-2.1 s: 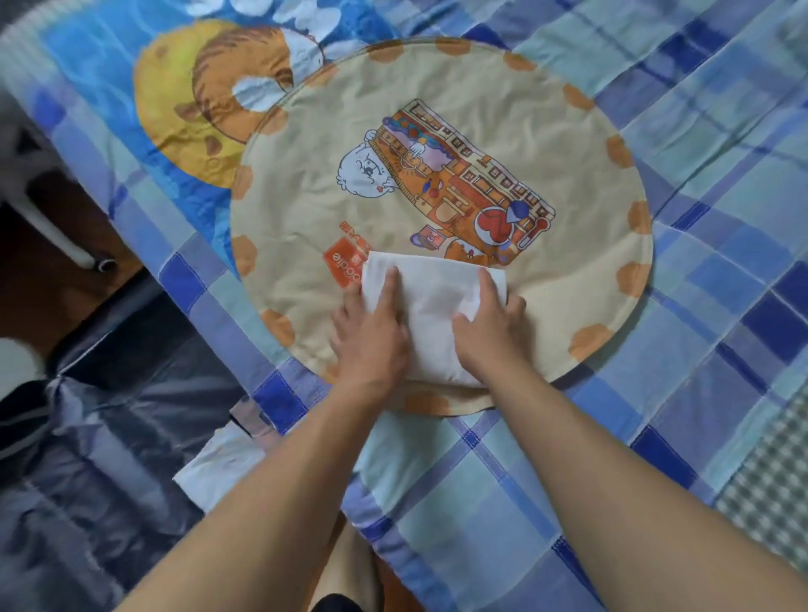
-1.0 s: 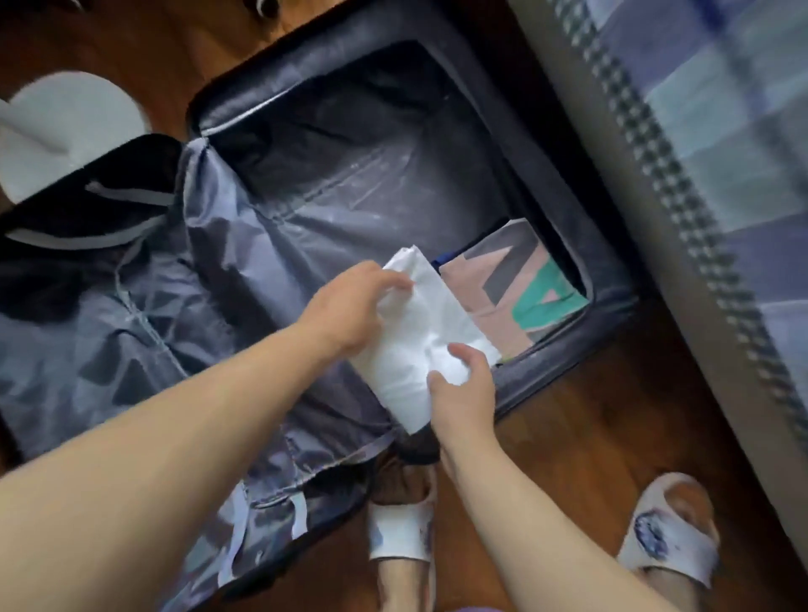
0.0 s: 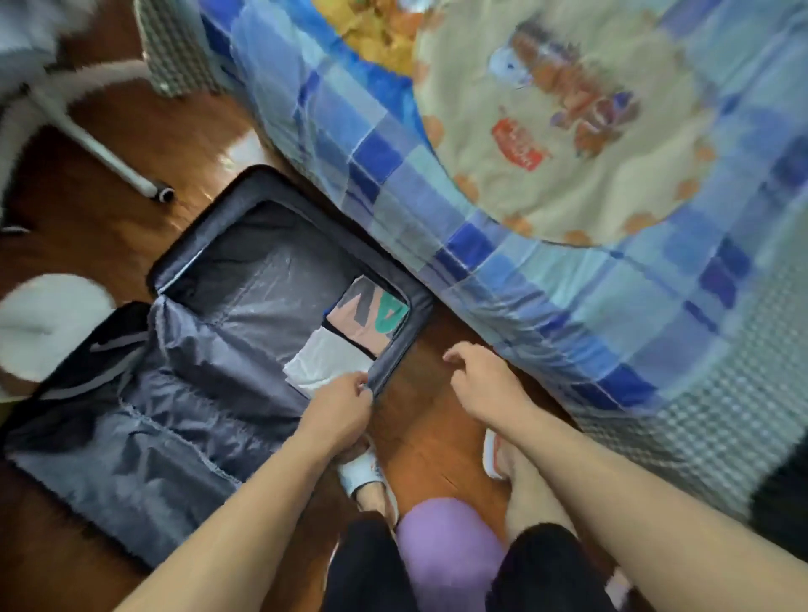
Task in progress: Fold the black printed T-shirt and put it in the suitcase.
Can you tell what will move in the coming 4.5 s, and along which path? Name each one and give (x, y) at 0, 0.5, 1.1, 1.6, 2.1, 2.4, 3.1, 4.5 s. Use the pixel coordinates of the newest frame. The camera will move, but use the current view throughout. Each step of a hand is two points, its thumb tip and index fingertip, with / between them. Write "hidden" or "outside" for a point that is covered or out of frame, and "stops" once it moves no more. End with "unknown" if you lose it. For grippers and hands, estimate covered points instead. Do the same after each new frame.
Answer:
black T-shirt with yellow print: hidden outside outside outside hidden hidden outside (686, 281)
left hand: (364, 391)/(373, 381) outside outside outside unknown
right hand: (459, 373)/(444, 355) outside outside unknown

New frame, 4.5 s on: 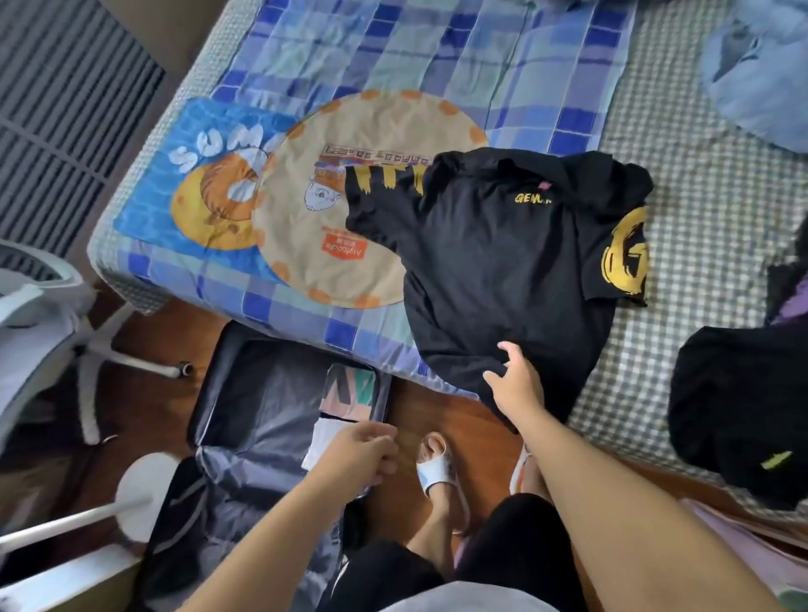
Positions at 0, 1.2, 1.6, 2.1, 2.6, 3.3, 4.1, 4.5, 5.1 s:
black T-shirt with yellow print: (511, 278) (483, 291) (485, 290) (456, 214) (459, 333) (478, 354) outside (416, 216) (436, 283)
left hand: (386, 448)/(395, 441) (353, 322)/(361, 334) (382, 308)/(372, 320) (138, 180)/(118, 161) (224, 421)/(226, 410) (267, 409)/(274, 406) unknown
right hand: (488, 374)/(495, 353) (477, 298)/(482, 339) (481, 300)/(496, 289) (790, 128)/(770, 140) outside/(799, 424) (737, 504)/(713, 483) unknown

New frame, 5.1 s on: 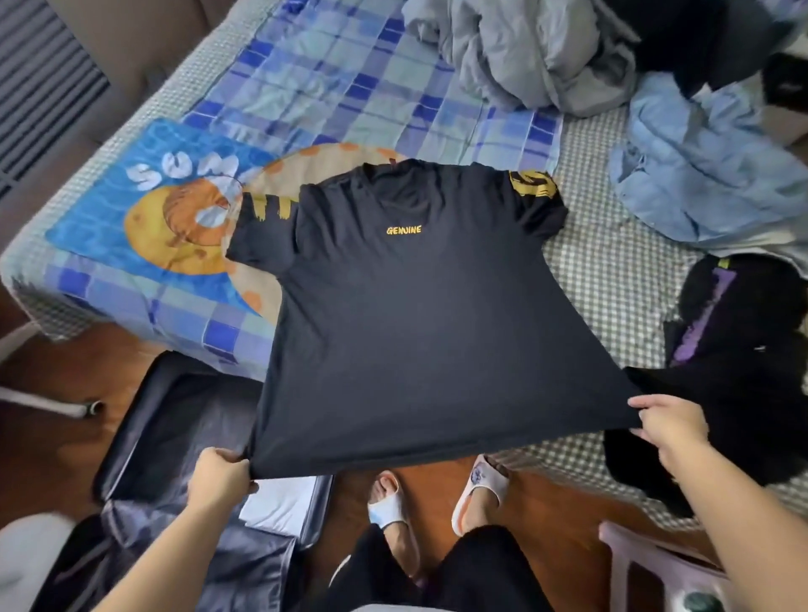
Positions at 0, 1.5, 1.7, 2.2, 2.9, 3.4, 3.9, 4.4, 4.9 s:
black T-shirt with yellow print: (417, 322) (448, 248) (454, 240) (441, 243) (435, 242) (457, 227) (448, 232) (475, 263) (432, 244)
left hand: (242, 477)/(248, 486) (492, 213)/(483, 195) (492, 217)/(483, 200) (500, 219)/(488, 201) (509, 218)/(498, 198) (502, 226)/(491, 203) (506, 227)/(494, 204) (511, 206)/(501, 186) (485, 225)/(486, 221)
right hand: (644, 424)/(625, 406) (588, 231)/(591, 238) (554, 220)/(558, 233) (580, 250)/(588, 240) (561, 192)/(572, 197) (558, 191)/(556, 195) (589, 216)/(600, 223) (586, 199)/(587, 212) (559, 203)/(565, 184)

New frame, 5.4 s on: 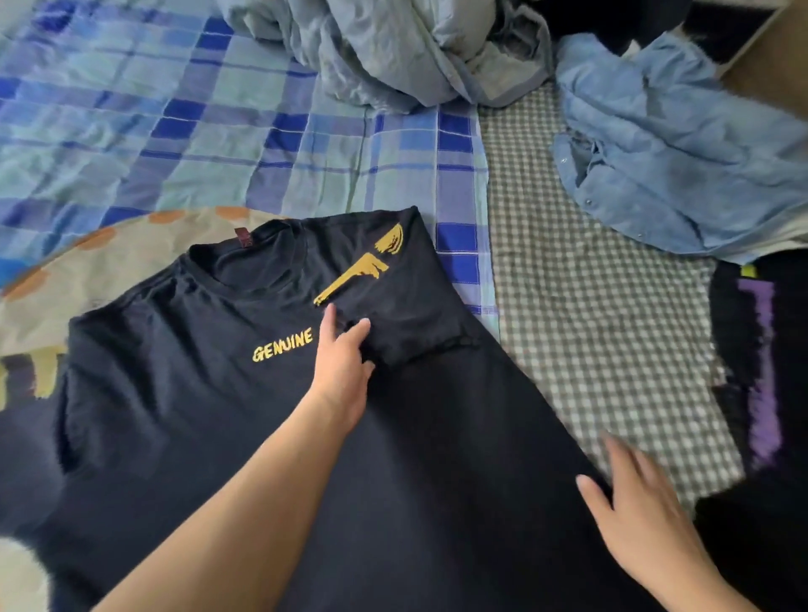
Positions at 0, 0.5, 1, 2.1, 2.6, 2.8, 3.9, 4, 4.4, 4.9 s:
black T-shirt with yellow print: (353, 442) (313, 500) (268, 511) (245, 485) (252, 497) (241, 487) (210, 440) (227, 411) (229, 421) (246, 426)
left hand: (368, 319)/(345, 300) (327, 282)/(307, 256) (207, 337)/(215, 281) outside outside (167, 464)/(171, 480) (85, 383)/(88, 375) (85, 383)/(86, 375) (90, 386)/(87, 374) (78, 392)/(77, 380)
right hand: (581, 472)/(603, 429) outside outside outside (465, 525)/(464, 519) (363, 339)/(352, 331) (165, 468)/(174, 443) (172, 472)/(168, 442) (181, 507)/(177, 475) (165, 499)/(169, 487)

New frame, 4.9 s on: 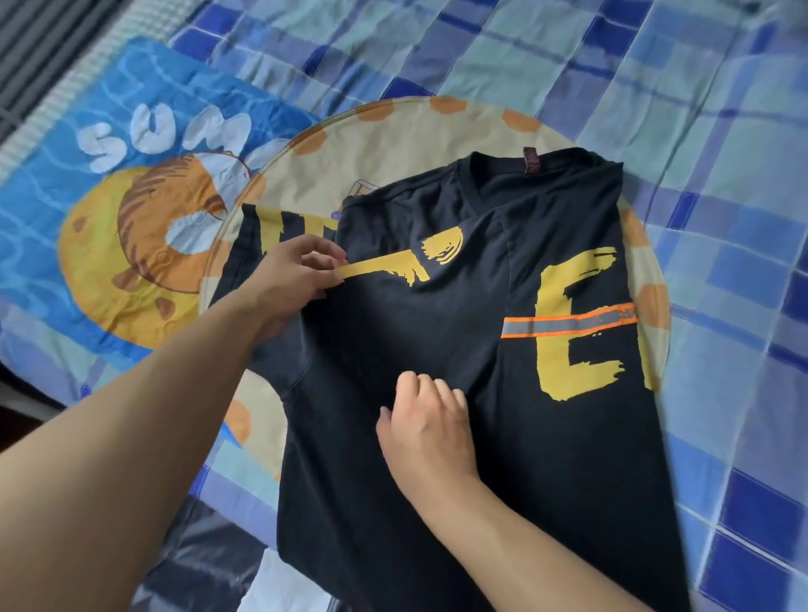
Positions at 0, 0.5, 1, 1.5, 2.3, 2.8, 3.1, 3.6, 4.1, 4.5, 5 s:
black T-shirt with yellow print: (473, 379) (473, 384) (485, 361) (507, 349) (468, 357) (424, 365) (390, 363) (402, 397) (485, 440) (459, 461) (453, 512)
left hand: (339, 276)/(343, 264) (336, 272)/(336, 261) (544, 224)/(543, 215) (623, 207)/(617, 207) (391, 254)/(366, 207) (211, 318)/(206, 338) (174, 340)/(181, 366) (285, 372)/(261, 351) (313, 599)/(259, 540) (326, 611)/outside outside
right hand: (386, 413)/(399, 408) (399, 419)/(393, 397) (613, 347)/(616, 351) (638, 362)/(642, 361) (572, 284)/(598, 238) (394, 284)/(410, 242) (252, 252)/(244, 209) (352, 238)/(324, 224) (470, 386)/(476, 377) (408, 359)/(420, 353) (401, 328)/(409, 324)

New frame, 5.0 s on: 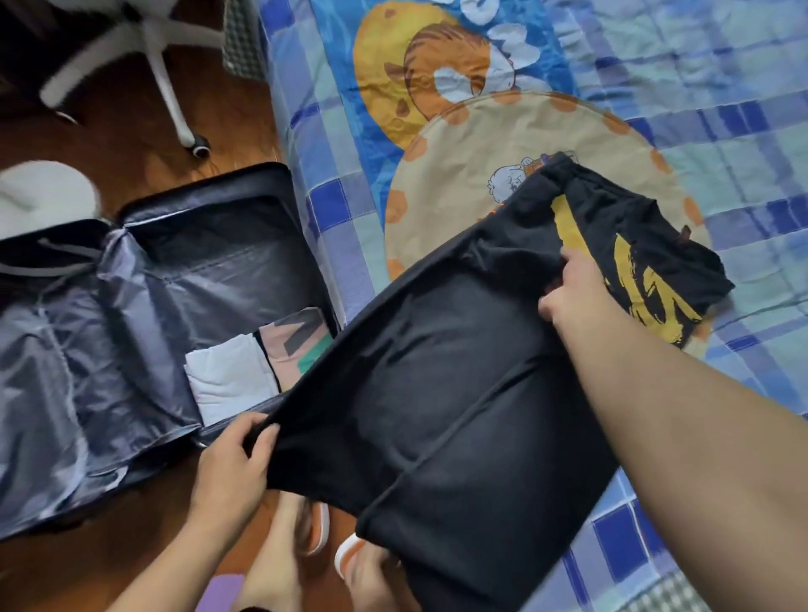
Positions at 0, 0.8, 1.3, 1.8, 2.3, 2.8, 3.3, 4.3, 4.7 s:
black T-shirt with yellow print: (480, 372) (542, 398) (539, 407) (533, 404) (539, 409) (474, 335) (469, 324) (532, 260) (489, 250)
left hand: (275, 430)/(277, 431) (424, 593)/(411, 603) outside outside/(448, 608) (389, 536)/(377, 525) (227, 336)/(243, 324) (216, 265)/(223, 255) (292, 240)/(290, 250) (516, 293)/(533, 289)
right hand: (553, 243)/(548, 250) (709, 342)/(691, 328) (767, 408)/(735, 381) (768, 422)/(776, 418) (528, 554)/(532, 573) (580, 380)/(570, 380) (611, 254)/(645, 268) (553, 303)/(584, 274) (686, 337)/(711, 341)

